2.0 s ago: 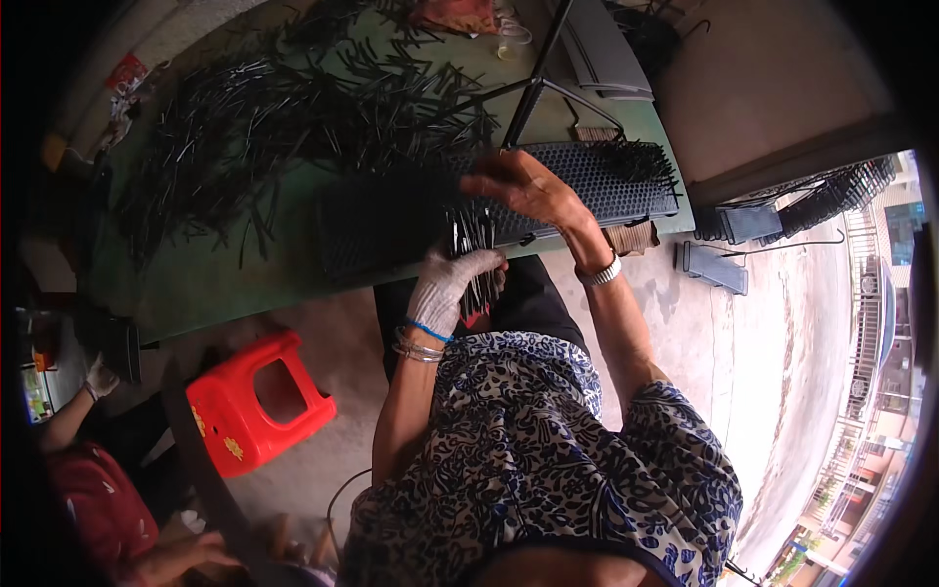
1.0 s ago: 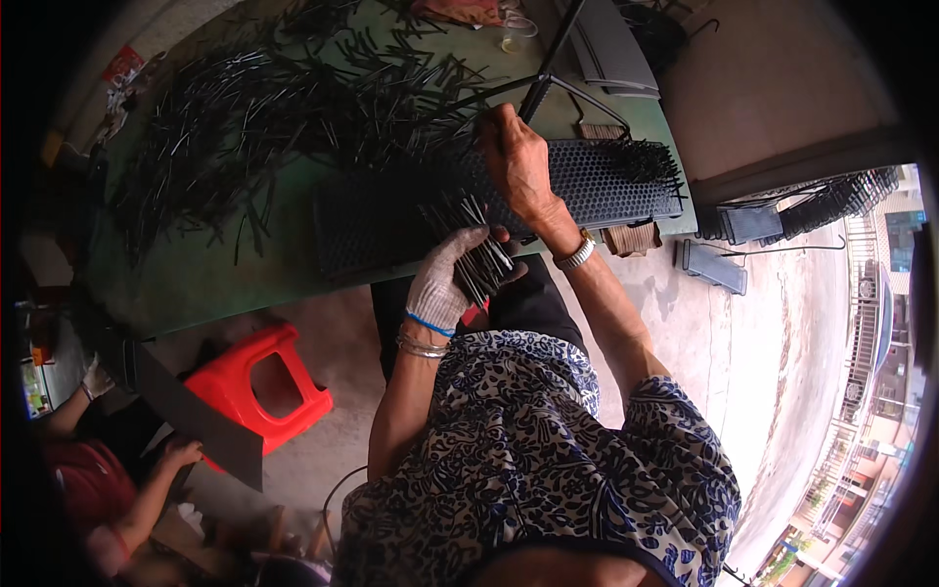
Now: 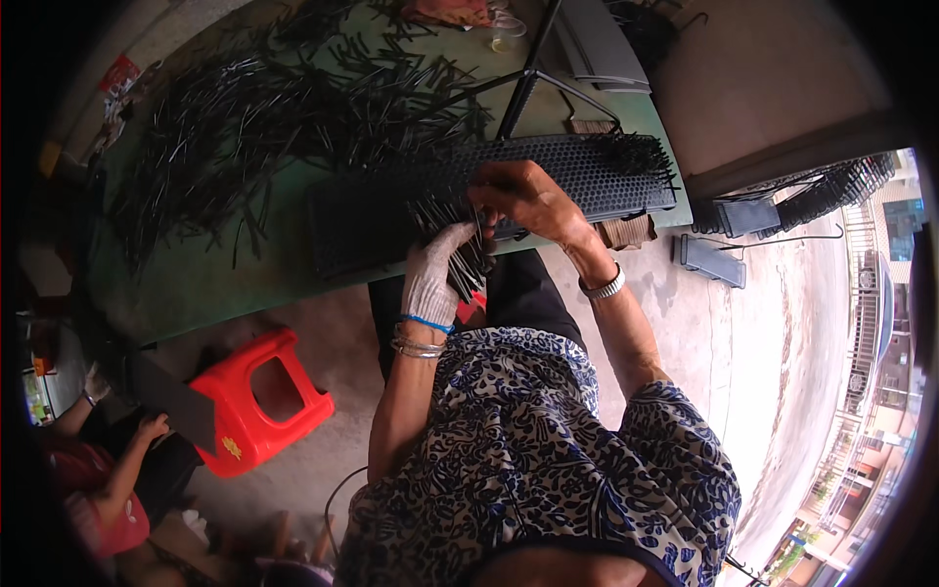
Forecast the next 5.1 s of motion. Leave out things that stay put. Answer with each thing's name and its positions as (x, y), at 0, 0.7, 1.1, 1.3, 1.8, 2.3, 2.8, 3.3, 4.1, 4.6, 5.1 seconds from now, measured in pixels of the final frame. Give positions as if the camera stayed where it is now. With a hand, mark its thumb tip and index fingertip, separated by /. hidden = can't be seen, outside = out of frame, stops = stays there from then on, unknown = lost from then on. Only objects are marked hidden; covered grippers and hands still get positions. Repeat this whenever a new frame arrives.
right hand: (474, 195)/(477, 203) (495, 123)/(497, 119) (457, 144)/(461, 133) (478, 146)/(491, 134) (511, 125)/(510, 122) (486, 137)/(487, 137) (483, 194)/(482, 196) (513, 119)/(515, 117) (492, 126)/(485, 119) stops

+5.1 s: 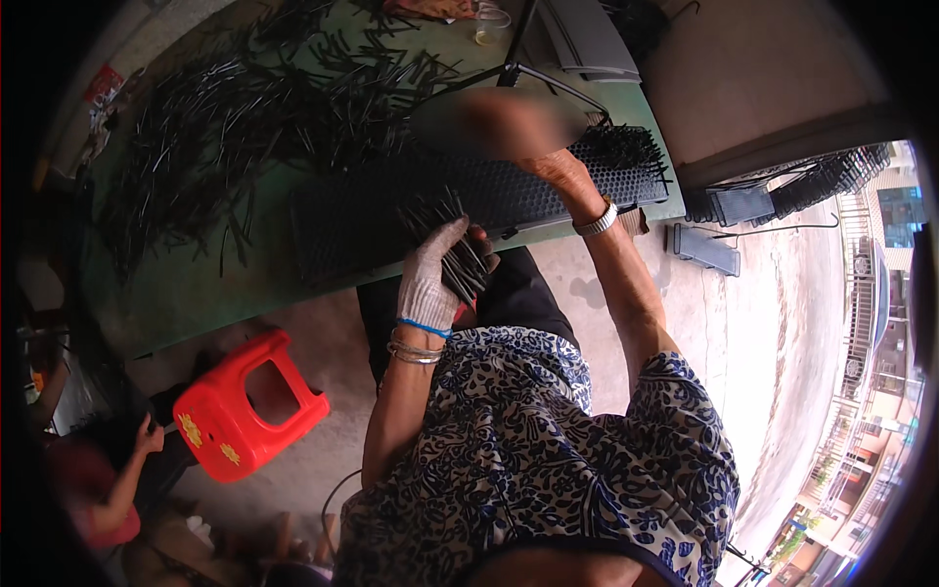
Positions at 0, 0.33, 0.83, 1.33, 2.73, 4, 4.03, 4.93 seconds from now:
bundle of thin black plastic sticks: (455, 247) (456, 247) (460, 246) (463, 248) (475, 245) (481, 242) stops
left hand: (455, 219)/(466, 224) (455, 217)/(466, 225) (461, 216)/(475, 226) (465, 216)/(477, 224) (478, 214)/(489, 216) (485, 214)/(493, 216) (486, 215)/(493, 217) (488, 207)/(497, 211)
right hand: (473, 119)/(470, 116) (472, 124)/(465, 119) (459, 132)/(454, 125) (473, 154)/(478, 148) (505, 176)/(501, 177) (503, 161)/(508, 159) (503, 168)/(506, 167) (506, 137)/(500, 128)

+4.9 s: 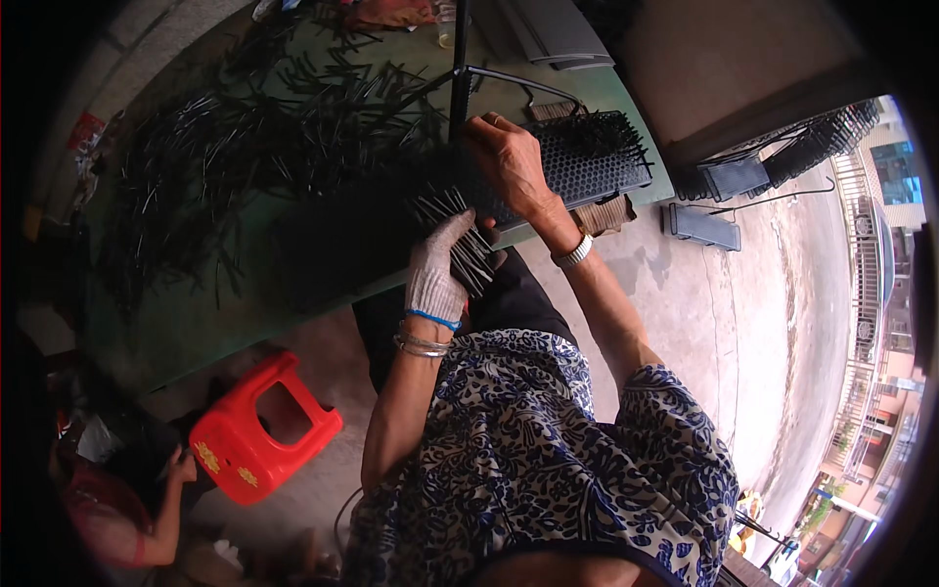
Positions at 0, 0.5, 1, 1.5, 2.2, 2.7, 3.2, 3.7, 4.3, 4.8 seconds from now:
right hand: (472, 139)/(466, 131) (476, 161)/(476, 147) (478, 192)/(475, 195) (506, 113)/(506, 105) (506, 127)/(504, 118) (483, 139)/(481, 129) (484, 136)/(484, 127) (475, 130)/(476, 123) (482, 146)/(487, 136) (514, 143)/(509, 138)

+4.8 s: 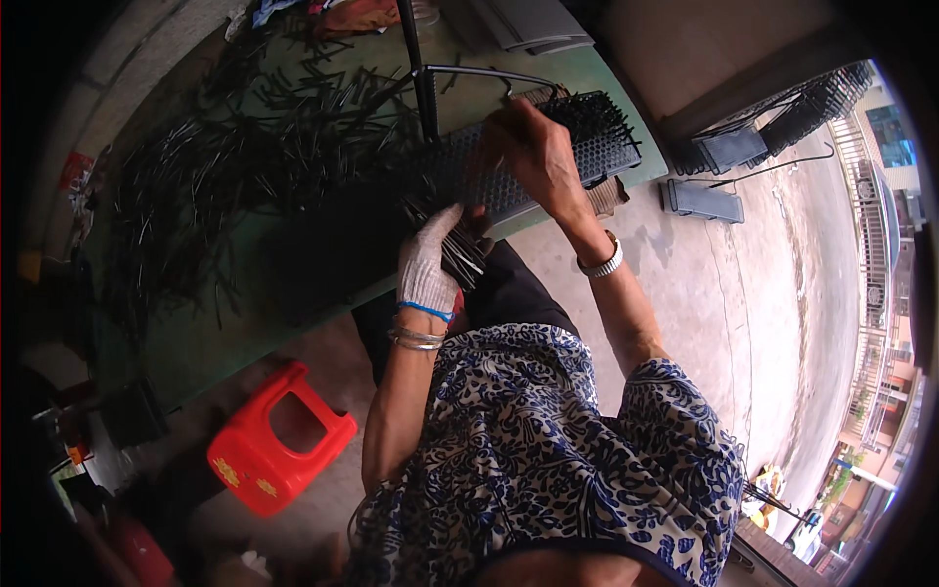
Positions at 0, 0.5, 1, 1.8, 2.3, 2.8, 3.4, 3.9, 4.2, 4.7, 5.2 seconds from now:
bundle of thin black plastic sticks: (453, 238) (458, 231) (459, 236) (462, 228) (468, 233) (469, 228) (474, 231) (475, 226) (478, 222) stops
left hand: (451, 204)/(464, 202) (458, 202)/(467, 205) (464, 204)/(472, 203) (461, 197)/(468, 200) (473, 201)/(482, 203) (470, 193)/(475, 197) (477, 195)/(485, 198) (477, 191)/(484, 199) (484, 191)/(488, 195) (490, 188)/(497, 195) (492, 192)/(498, 202)
right hand: (487, 136)/(482, 131) (464, 120)/(464, 113) (466, 181)/(466, 177) (480, 123)/(481, 117) (483, 176)/(477, 174) (493, 114)/(496, 109) (492, 175)/(486, 173) (494, 113)/(497, 108) (495, 132)/(497, 125) (527, 96)/(526, 90) (502, 117)/(502, 111)

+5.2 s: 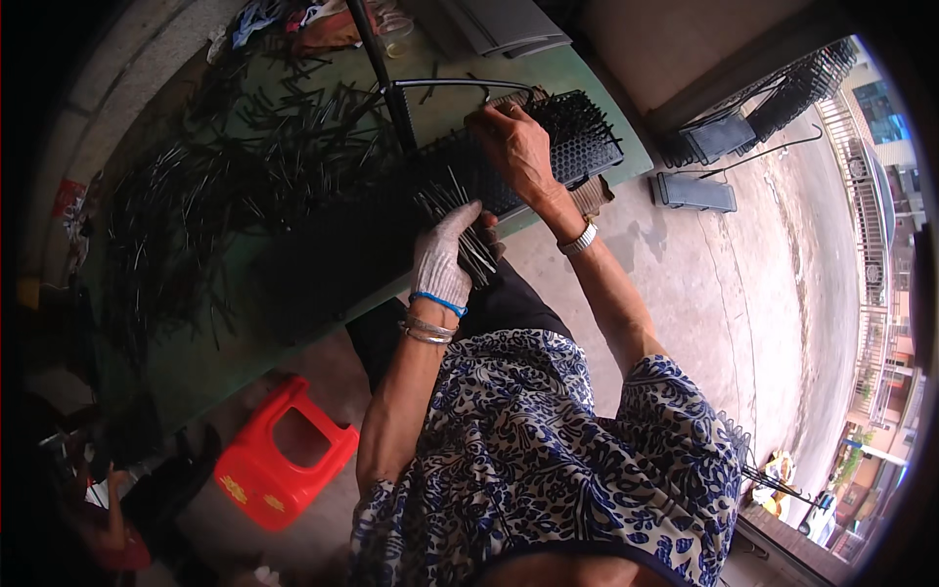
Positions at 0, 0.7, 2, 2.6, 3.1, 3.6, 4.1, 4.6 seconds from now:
bundle of thin black plastic sticks: (467, 235) (477, 231) (483, 238) stops
left hand: (472, 202)/(478, 212) (479, 195)/(483, 201) (489, 201)/(494, 212) (490, 205)/(501, 218) (494, 200)/(503, 208) (498, 193)/(508, 195) (493, 192)/(501, 198) (492, 193)/(500, 198)
right hand: (478, 126)/(478, 119) (512, 103)/(514, 99) (513, 107)/(514, 101) (494, 117)/(499, 111) (496, 128)/(503, 123) (527, 111)/(533, 103) (488, 112)/(495, 107) (510, 160)/(506, 159)

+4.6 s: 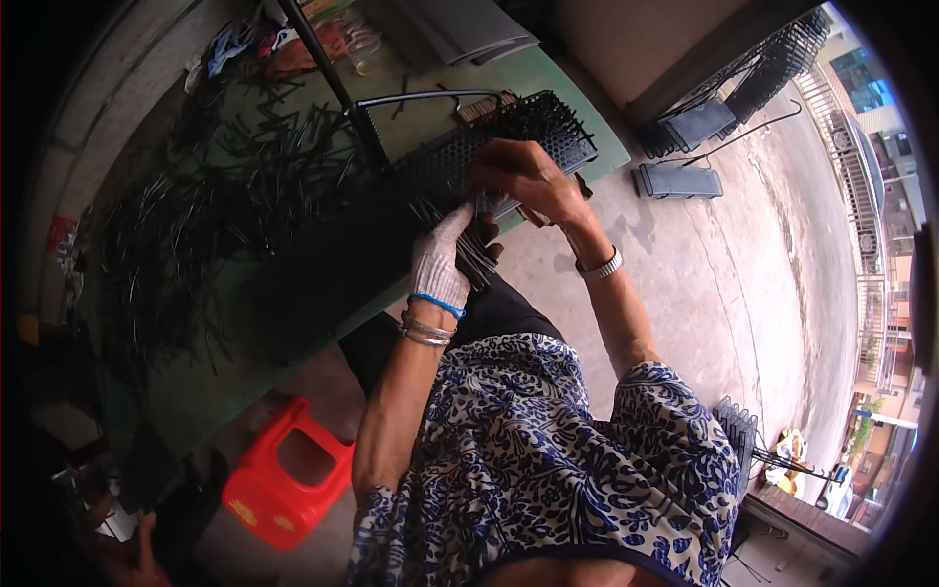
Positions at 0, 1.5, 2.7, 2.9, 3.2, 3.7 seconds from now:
left hand: (466, 203)/(474, 207) (476, 204)/(490, 205) (476, 201)/(486, 206) (480, 204)/(492, 208) (486, 205)/(498, 210) (489, 208)/(502, 215)
right hand: (479, 168)/(477, 168) (494, 177)/(492, 178) (485, 125)/(489, 115) (492, 164)/(492, 163) (533, 130)/(536, 125) (513, 106)/(520, 104)

